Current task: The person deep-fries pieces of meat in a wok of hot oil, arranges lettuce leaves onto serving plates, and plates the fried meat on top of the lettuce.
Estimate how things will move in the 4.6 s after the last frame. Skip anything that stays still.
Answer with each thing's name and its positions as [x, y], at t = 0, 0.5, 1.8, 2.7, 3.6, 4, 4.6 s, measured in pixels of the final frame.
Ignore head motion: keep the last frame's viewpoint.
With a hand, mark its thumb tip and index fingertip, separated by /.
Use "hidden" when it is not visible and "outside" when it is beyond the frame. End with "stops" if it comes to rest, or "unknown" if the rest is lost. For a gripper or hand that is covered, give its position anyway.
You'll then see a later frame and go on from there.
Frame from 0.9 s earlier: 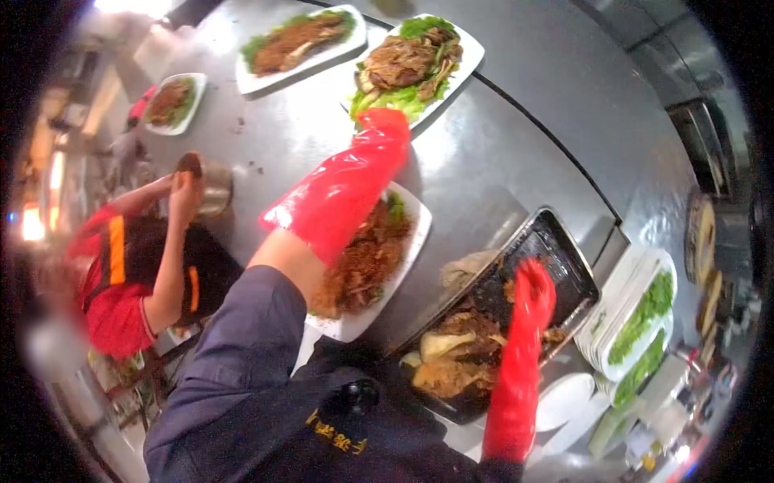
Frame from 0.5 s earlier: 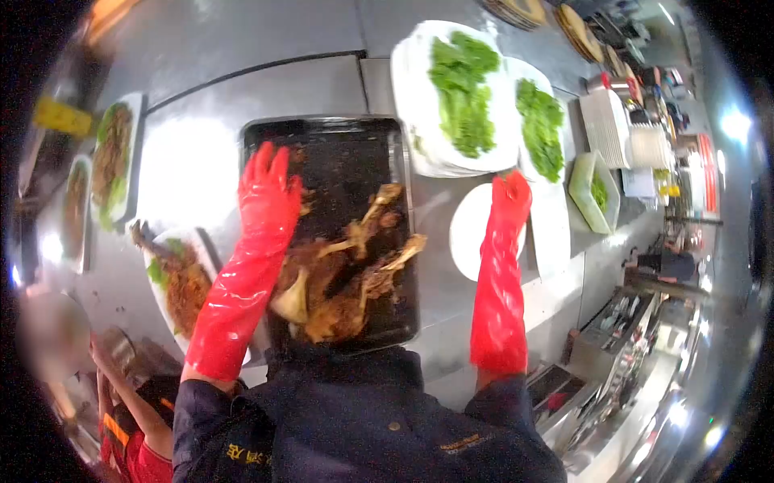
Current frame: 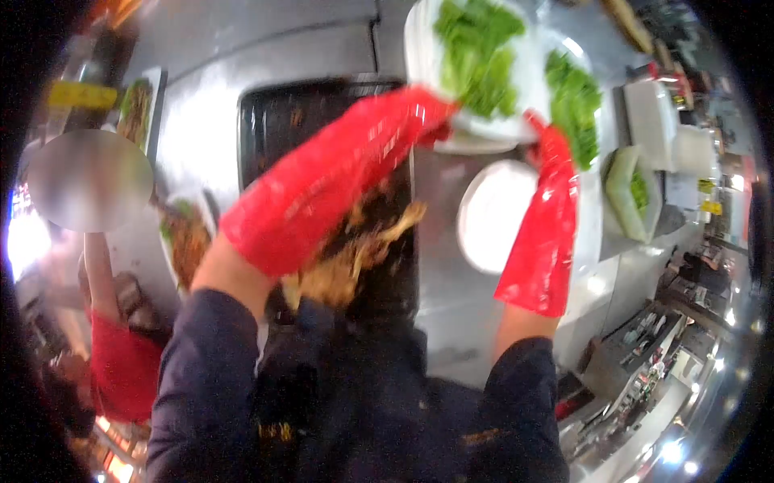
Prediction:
white plate of seasoned meat leg on lettuce: [189, 244] [196, 262] [149, 268] stops
white plate lined with lettuce: [476, 60] [414, 100] [175, 159] stops
white plate lined with lettuce: hidden hidden [193, 240] [228, 272] stops
dark fried meat leg with bone: [317, 231] [317, 231] [319, 231] [335, 227] [219, 277] [227, 261] [234, 252]
left hand: [466, 99]/[449, 117] [225, 245]/[217, 228] [165, 287]/[156, 280] [319, 260]/[300, 227] [227, 322]/[209, 308] [217, 309]/[212, 297] [220, 300]/[218, 291]
right hand: [518, 124]/[526, 124] [454, 198]/[455, 179] [281, 266]/[275, 237] [344, 240]/[320, 217] [214, 274]/[201, 276] [218, 289]/[211, 285] [287, 198]/[285, 175]

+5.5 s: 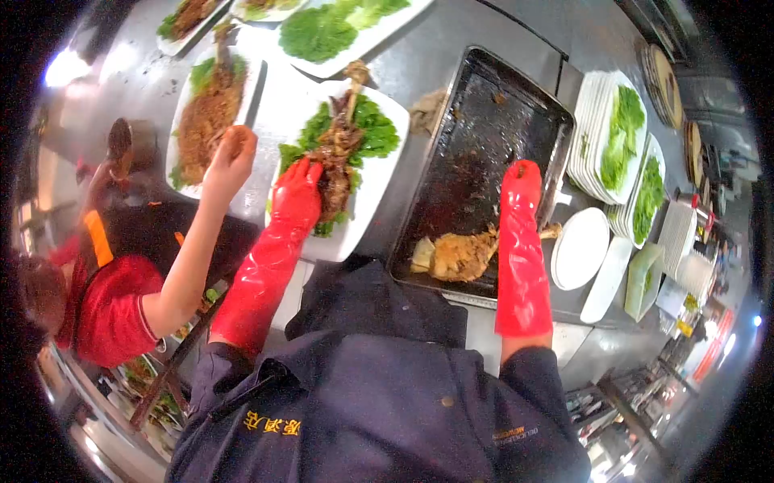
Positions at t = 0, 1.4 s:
dark fried meat leg with bone: [336, 155] [350, 172]
left hand: [311, 182]/[316, 165] [359, 110]/[339, 96]
right hand: [509, 168]/[513, 166] [527, 235]/[521, 219]

